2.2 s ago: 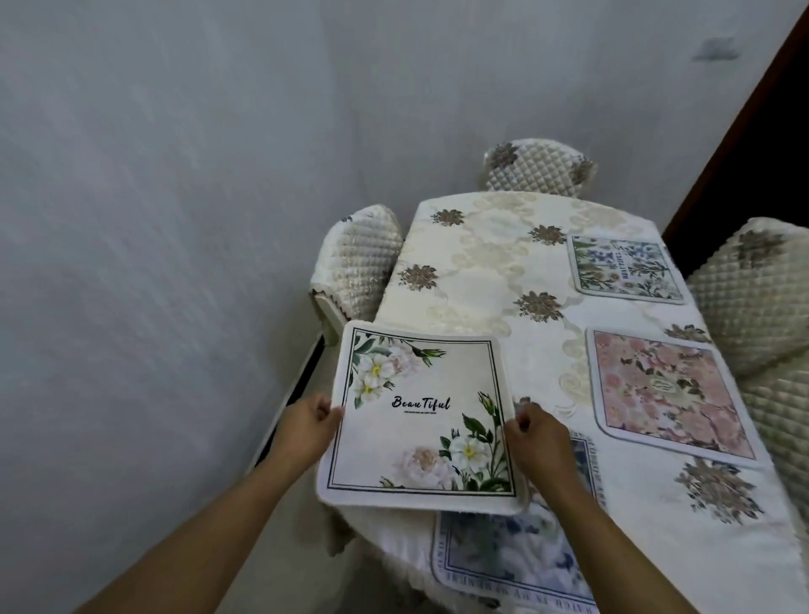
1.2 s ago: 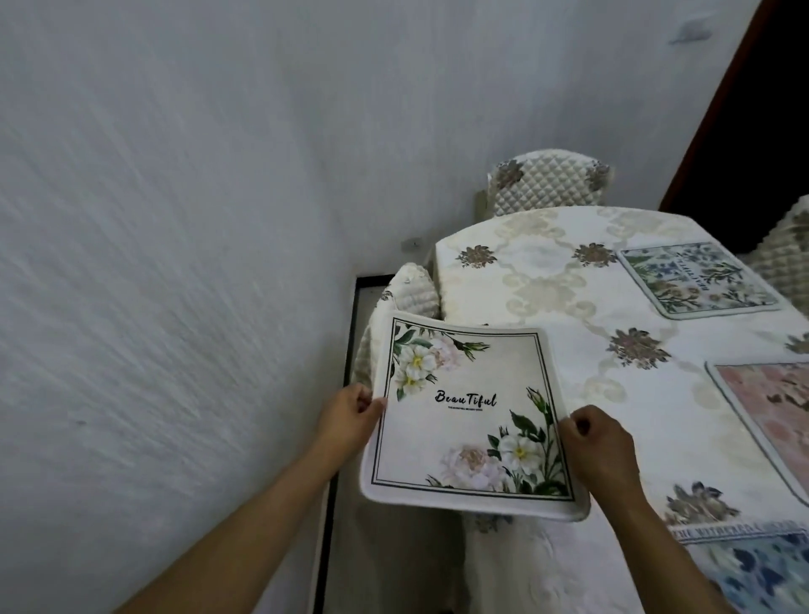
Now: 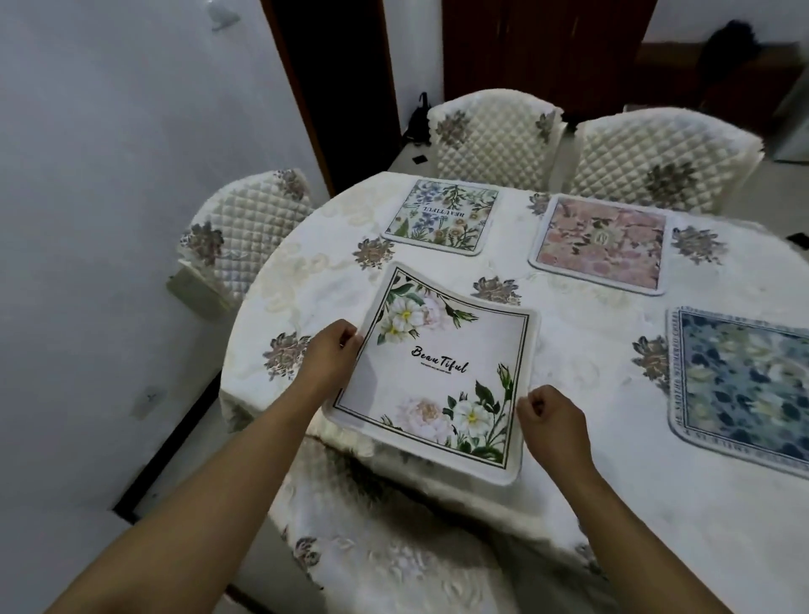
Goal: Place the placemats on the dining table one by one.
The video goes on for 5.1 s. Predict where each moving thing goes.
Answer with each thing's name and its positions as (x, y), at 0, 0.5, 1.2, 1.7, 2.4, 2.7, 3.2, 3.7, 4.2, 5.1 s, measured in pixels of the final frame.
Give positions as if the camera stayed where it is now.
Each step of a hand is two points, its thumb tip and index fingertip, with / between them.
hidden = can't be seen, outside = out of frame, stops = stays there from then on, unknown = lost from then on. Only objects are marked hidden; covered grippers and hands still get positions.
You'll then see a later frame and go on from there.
white floral placemat with black border: (436, 370) (424, 372) (429, 381) (428, 379) (431, 387) (430, 383) (425, 376) stops
left hand: (358, 336)/(351, 347) (355, 345)/(352, 352) (395, 408)/(398, 388) (397, 391)/(401, 369) (422, 324)/(424, 306) (394, 345)/(394, 327) (371, 412)/(369, 389) (497, 440)/(487, 419) (646, 471)/(626, 440) outside
right hand: (525, 400)/(529, 415) (488, 397)/(486, 409) (401, 413)/(417, 391) (435, 412)/(454, 390) (462, 337)/(475, 319) (466, 376)/(487, 359) (443, 445)/(461, 429) (611, 467)/(625, 471) outside outside

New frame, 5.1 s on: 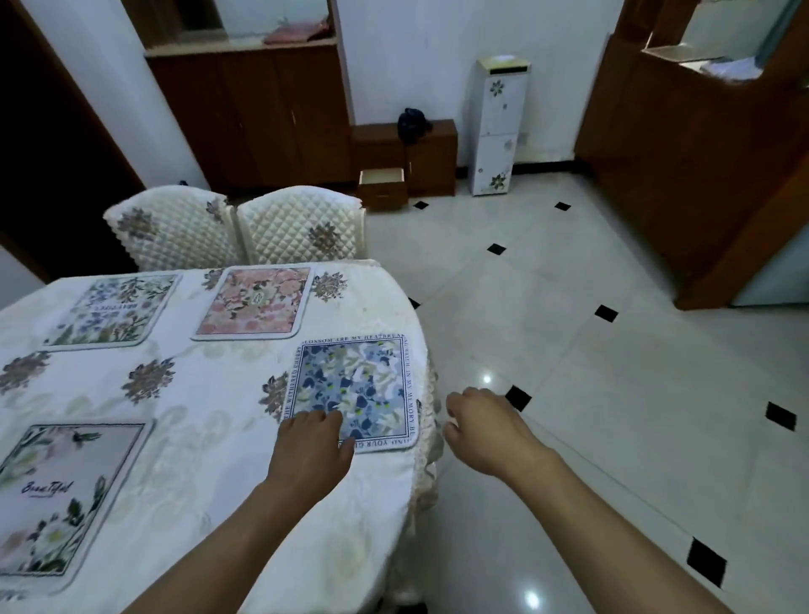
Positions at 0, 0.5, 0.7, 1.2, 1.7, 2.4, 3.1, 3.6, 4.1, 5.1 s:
blue floral placemat with lettered border: (350, 389) (350, 389) (350, 389) (350, 389) (358, 389) (355, 344) (332, 203) (360, 142) (331, 124) (194, 115)
left hand: (350, 438)/(337, 431) (336, 395)/(324, 390) (341, 386)/(327, 387) (362, 407)/(340, 419) (348, 433)/(356, 438) (347, 363)/(361, 367) (312, 197)/(317, 205) (338, 133)/(341, 139) (311, 113)/(314, 120) (181, 103)/(187, 110)
right hand: (447, 416)/(456, 412) (394, 352)/(404, 351) (388, 337)/(397, 334) (376, 327)/(379, 317) (363, 330)/(368, 325) (353, 291)/(362, 278) (354, 160)/(361, 164) (386, 108)/(392, 110) (351, 92)/(357, 95) (198, 85)/(205, 84)

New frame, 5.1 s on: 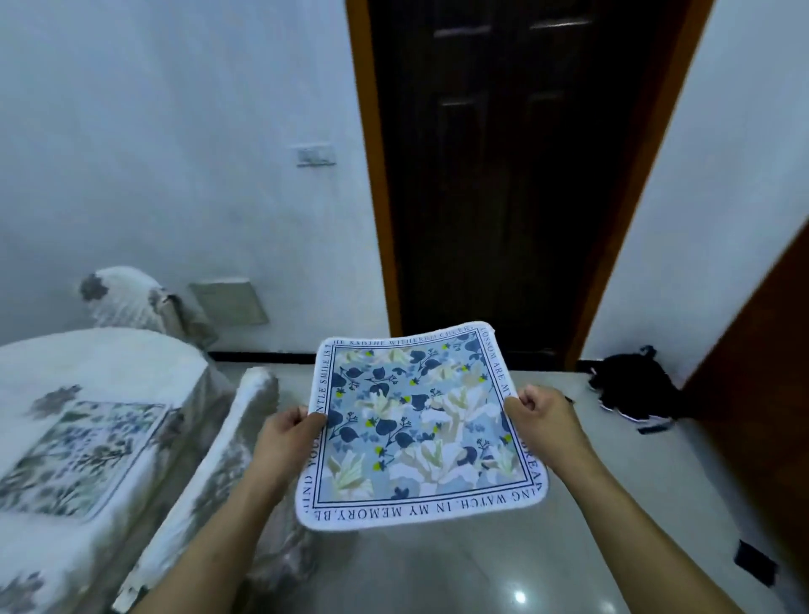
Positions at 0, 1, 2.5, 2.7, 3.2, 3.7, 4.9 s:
blue floral placemat with lettered border: (415, 427) (289, 251) (83, 248) (60, 261) (52, 315) (46, 326) (54, 339)
left hand: (324, 417)/(323, 432) (238, 262)/(243, 269) (84, 279)/(94, 280) (84, 292)/(91, 284) (91, 339)/(94, 330) (96, 337)/(96, 348) (42, 379)/(27, 399)
right hand: (511, 403)/(524, 420) (332, 235)/(341, 242) (73, 244)/(84, 244) (34, 267)/(45, 259) (26, 328)/(33, 318) (51, 331)/(34, 342) (32, 374)/(12, 395)

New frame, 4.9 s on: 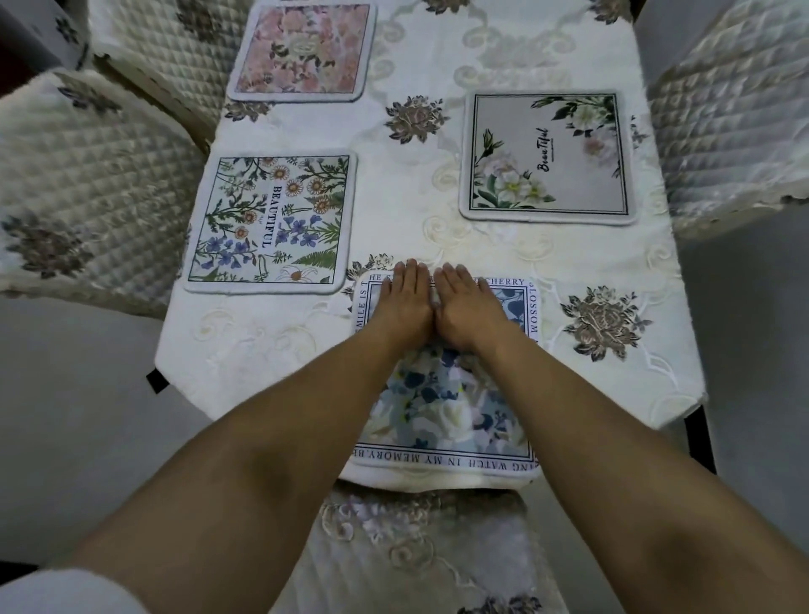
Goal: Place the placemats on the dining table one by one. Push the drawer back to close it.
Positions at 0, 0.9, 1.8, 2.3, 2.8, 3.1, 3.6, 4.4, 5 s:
blue floral placemat with lettered border: (444, 373) (452, 387) (178, 589) (178, 589) hidden hidden hidden hidden hidden
left hand: (436, 313)/(418, 270) (373, 475)/(339, 445) outside outside outside outside outside outside outside
right hand: (435, 303)/(439, 269) (515, 465)/(517, 437) outside outside outside outside outside outside outside

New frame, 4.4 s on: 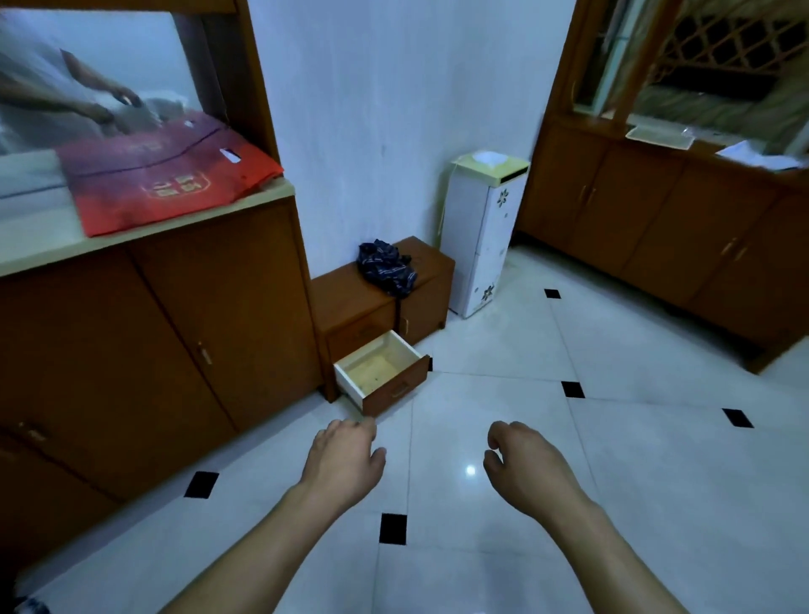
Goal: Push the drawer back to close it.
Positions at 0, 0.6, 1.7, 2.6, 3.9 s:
wooden drawer with metal handle: (380, 371) (380, 371) (380, 371) (378, 367) (365, 350)
left hand: (385, 440)/(373, 433) (422, 307)/(413, 307) (393, 312)/(386, 317) (392, 375)/(390, 372) (370, 346)/(364, 342)
right hand: (492, 446)/(497, 447) (477, 296)/(479, 298) (421, 303)/(420, 306) (404, 360)/(405, 364) (383, 335)/(381, 339)

